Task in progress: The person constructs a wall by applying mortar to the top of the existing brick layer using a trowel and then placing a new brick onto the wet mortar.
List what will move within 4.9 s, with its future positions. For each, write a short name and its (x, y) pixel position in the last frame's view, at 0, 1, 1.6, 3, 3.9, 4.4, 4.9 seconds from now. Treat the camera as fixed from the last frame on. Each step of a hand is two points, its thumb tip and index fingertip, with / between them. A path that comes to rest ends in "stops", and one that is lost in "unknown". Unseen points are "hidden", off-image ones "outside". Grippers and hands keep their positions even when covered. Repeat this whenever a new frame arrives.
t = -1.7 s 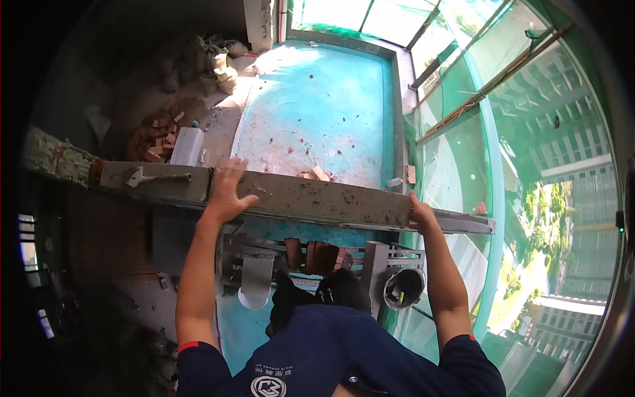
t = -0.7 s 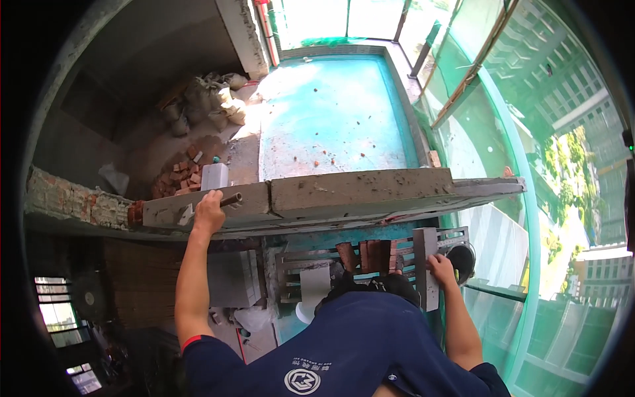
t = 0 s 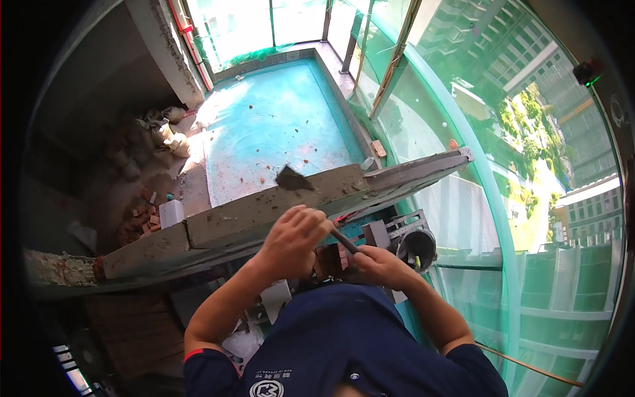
metal brick cleaver: (313, 205) (368, 207) (361, 208) (392, 187) (366, 195) (373, 193) (364, 195)
left hand: (314, 245)/(327, 226) (296, 220)/(271, 187) (295, 221)/(271, 188) (255, 204)/(226, 211) unknown
right hand: (355, 259)/(350, 262) (397, 211)/(403, 205) (392, 215)/(399, 212) (404, 201)/(403, 215) (359, 227)/(360, 243) (372, 221)/(370, 232) (366, 221)/(366, 234)

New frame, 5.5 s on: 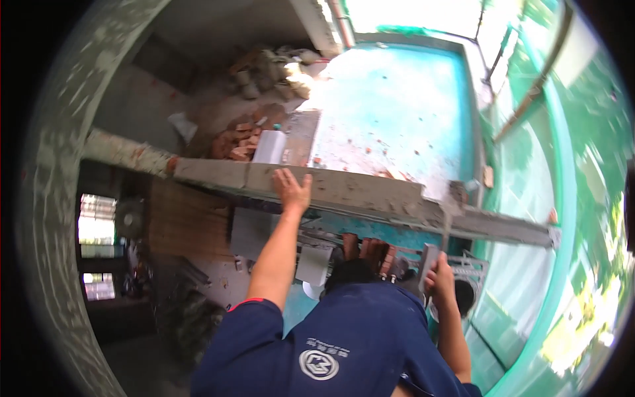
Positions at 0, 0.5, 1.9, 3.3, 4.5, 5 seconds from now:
metal brick cleaver: (447, 218) (356, 163) (352, 178) (418, 204) (416, 197) (413, 249)
left hand: (308, 177)/(282, 168) (300, 176)/(312, 187) (302, 184)/(310, 191) (297, 182)/(306, 185) (298, 182)/(307, 186) (308, 214)/(312, 222)
right hand: (443, 253)/(438, 270) (391, 211)/(395, 228) (368, 218)/(381, 228) (423, 251)/(424, 269) (417, 241)/(419, 255) (420, 279)/(424, 283)

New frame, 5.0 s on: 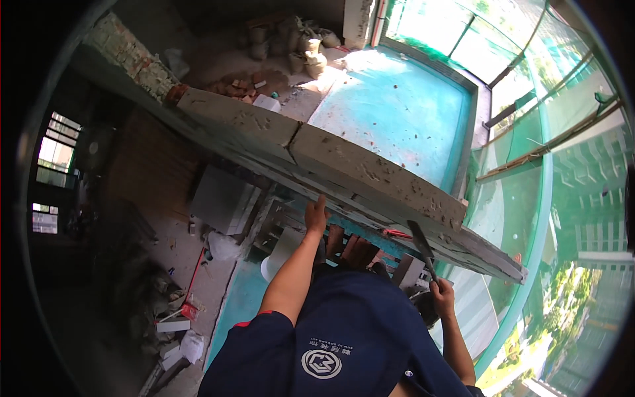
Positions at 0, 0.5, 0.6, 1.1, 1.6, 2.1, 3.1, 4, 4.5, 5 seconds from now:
metal brick cleaver: (427, 254) (428, 253) (427, 244) (364, 200) (318, 185) (314, 145) (353, 128) (391, 189) (434, 223) (449, 251)
left hand: (322, 197)/(320, 207) (281, 276)/(284, 283) (284, 271)/(287, 279) (297, 274)/(296, 279) (275, 289)/(273, 297) (264, 236)/(266, 245) (310, 180)/(311, 156) (295, 183)/(302, 155) (291, 182)/(291, 153) (368, 211)/(366, 184)
right hand: (431, 282)/(431, 286) (443, 269)/(451, 271) (443, 261)/(451, 261) (384, 218)/(392, 215) (341, 206)/(348, 201) (328, 200)/(338, 217) (348, 180)/(355, 189) (384, 226)/(380, 238) (420, 264)/(407, 273) (442, 285)/(434, 297)

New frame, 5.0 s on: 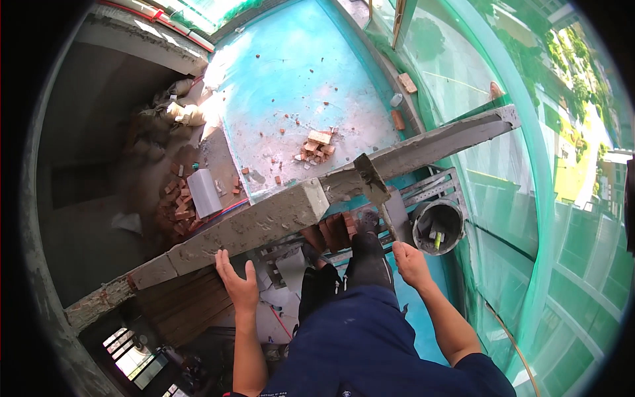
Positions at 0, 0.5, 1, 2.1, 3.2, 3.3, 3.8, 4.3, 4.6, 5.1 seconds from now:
metal brick cleaver: (379, 198) (384, 183) (365, 142) (232, 208) (209, 211) (217, 214) (196, 226) (177, 238) (223, 203) (320, 117)
left hand: (248, 263)/(225, 250) (299, 330)/(293, 331) (294, 340)/(293, 340) (328, 376)/(331, 373) (233, 318)/(225, 315) (187, 296)/(178, 293) (167, 265)/(157, 271) stops
right hand: (397, 244)/(400, 260) (413, 219)/(421, 224) (404, 148)/(409, 140) (246, 199)/(259, 195) (223, 202)/(237, 207) (232, 205)/(245, 210) (210, 218)/(223, 221) (191, 227)/(205, 230) (236, 193)/(251, 196) (351, 125)/(364, 148)

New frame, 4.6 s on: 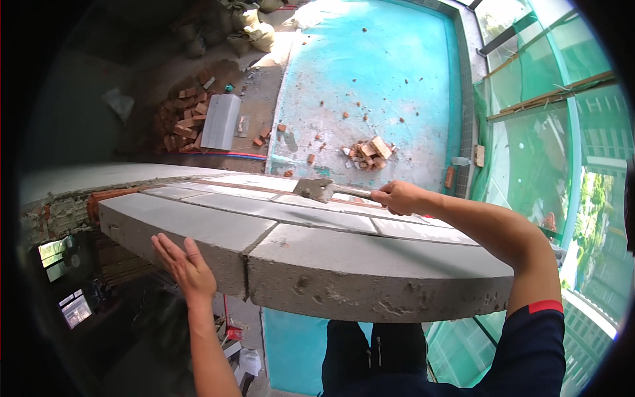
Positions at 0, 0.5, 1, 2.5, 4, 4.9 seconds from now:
metal brick cleaver: (333, 190) (521, 203) (556, 358) (422, 276) (445, 309) (343, 285)
left hand: (187, 241)/(159, 234) (176, 230)/(152, 222) (176, 193)/(152, 193) (260, 280)/(257, 280) (263, 293)/(261, 292) (322, 308)/(317, 307)
right hand: (374, 195)/(385, 209) (543, 237)/(533, 255) (527, 356)/(522, 349) (396, 299)/(388, 300) (414, 329)/(408, 336) (439, 315)/(432, 319)

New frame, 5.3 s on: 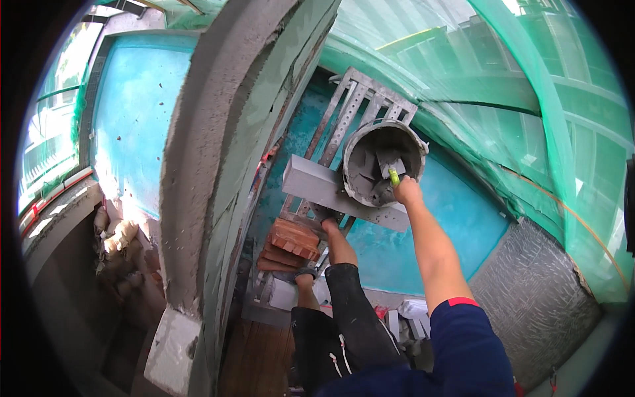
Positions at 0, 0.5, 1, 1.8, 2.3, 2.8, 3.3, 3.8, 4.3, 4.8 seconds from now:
metal brick cleaver: (271, 335) (283, 343) (283, 327) (266, 347) (252, 360) (249, 347) (243, 339) (260, 362) (298, 366) (318, 360)
trowel with yellow-green handle: (393, 174) (386, 170) (382, 168) (282, 334) (226, 298) (218, 323) (236, 345) (211, 327) (177, 300) (178, 316)
left hand: (293, 379)/(294, 383) (291, 361)/(298, 365) (288, 345)/(294, 355) (271, 363)/(273, 364) (259, 372)/(266, 375) (256, 363)/(260, 367) (249, 355)/(250, 353) (266, 366)/(272, 368) (312, 381)/(320, 383) (333, 375)/(341, 374)
right hand: (397, 185)/(404, 182) (387, 173)/(396, 189) (387, 173)/(400, 179) (288, 360)/(295, 355) (222, 327)/(234, 321) (223, 350)/(233, 340) (248, 368)/(250, 355) (271, 362)/(275, 339) (252, 321)/(246, 294) (241, 315)/(227, 300)

